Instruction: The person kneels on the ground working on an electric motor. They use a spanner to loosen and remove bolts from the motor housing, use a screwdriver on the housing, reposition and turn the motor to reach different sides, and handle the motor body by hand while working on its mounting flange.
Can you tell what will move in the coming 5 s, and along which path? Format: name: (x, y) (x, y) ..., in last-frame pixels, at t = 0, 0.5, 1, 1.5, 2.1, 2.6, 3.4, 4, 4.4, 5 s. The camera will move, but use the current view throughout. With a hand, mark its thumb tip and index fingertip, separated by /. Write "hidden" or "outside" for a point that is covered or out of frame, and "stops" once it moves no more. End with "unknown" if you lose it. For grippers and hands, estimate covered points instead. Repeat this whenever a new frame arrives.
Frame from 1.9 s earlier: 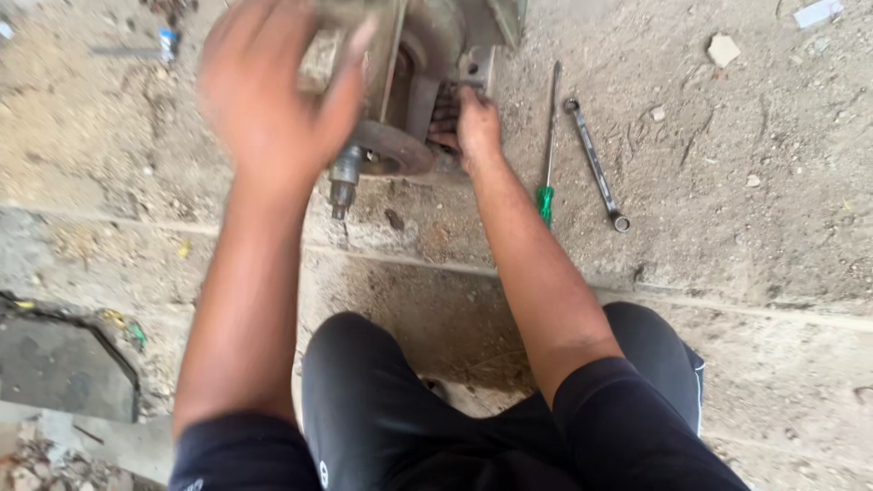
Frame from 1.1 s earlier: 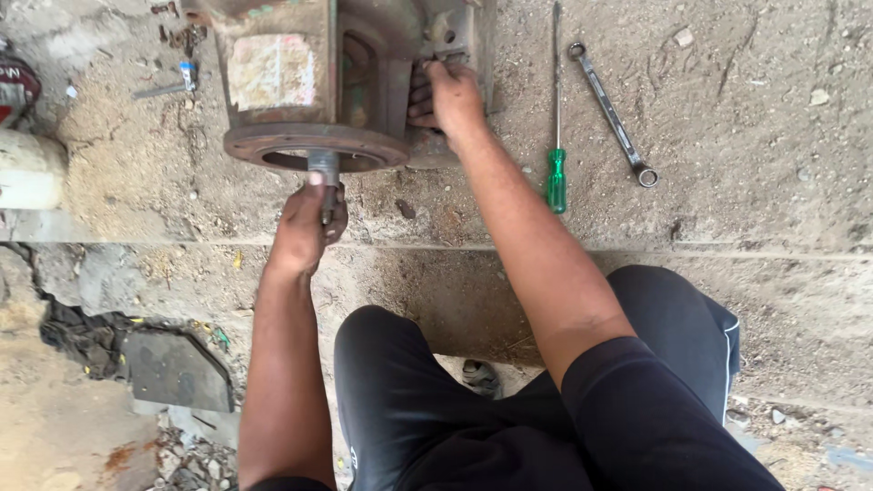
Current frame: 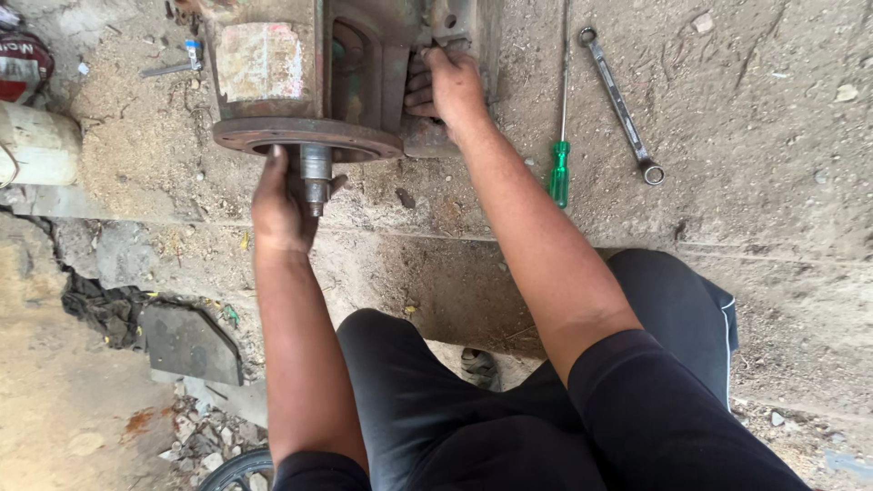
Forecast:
rusty finned electric motor with flange: (327, 61) (346, 55) (367, 53) (350, 53) (364, 51) (398, 42) outside outside outside outside
left hand: (276, 147)/(310, 134) (292, 50)/(315, 47) (328, 65)/(319, 57) (299, 136)/(338, 111) (326, 118)/(349, 90) (339, 119)/(356, 80) (291, 131)/(321, 126) (347, 9)/(344, 9) (346, 24)/(350, 29) (359, 17)/(364, 28)
right hand: (430, 53)/(416, 65) (441, 38)/(427, 54) (434, 27)/(427, 42) (443, 35)/(449, 33) (427, 20)/(420, 21) (438, 31)/(436, 12) outside outside (418, 32)/(413, 9) outside

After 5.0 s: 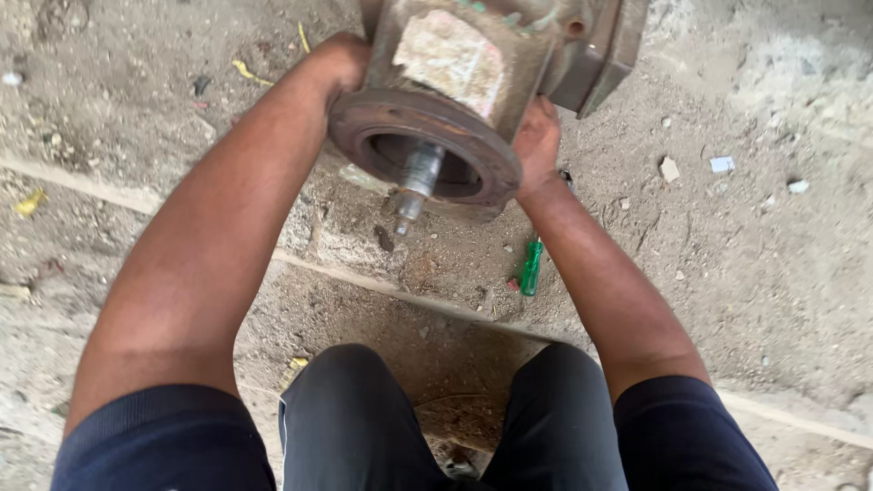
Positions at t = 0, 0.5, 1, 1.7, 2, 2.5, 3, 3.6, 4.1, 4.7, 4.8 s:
rusty finned electric motor with flange: (471, 68) (477, 58) (480, 53) (505, 80) (507, 72) (503, 31) (501, 21) stops
left hand: (399, 61)/(385, 69) (411, 68)/(395, 74) (409, 65)/(391, 64) (417, 84)/(424, 64) (405, 98)/(419, 79) (410, 97)/(417, 90) (414, 104)/(430, 78) (420, 96)/(427, 66) (421, 88)/(417, 69) (419, 93)/(418, 72) (422, 94)/(422, 75)
right hand: (529, 93)/(498, 88) (534, 97)/(507, 86) (521, 99)/(506, 87) (573, 97)/(518, 89) (572, 98)/(520, 99) (547, 106)/(526, 96) (547, 103)/(516, 103) (486, 132)/(493, 105) (481, 134)/(498, 109) (542, 82)/(498, 67) (544, 86)/(498, 70)

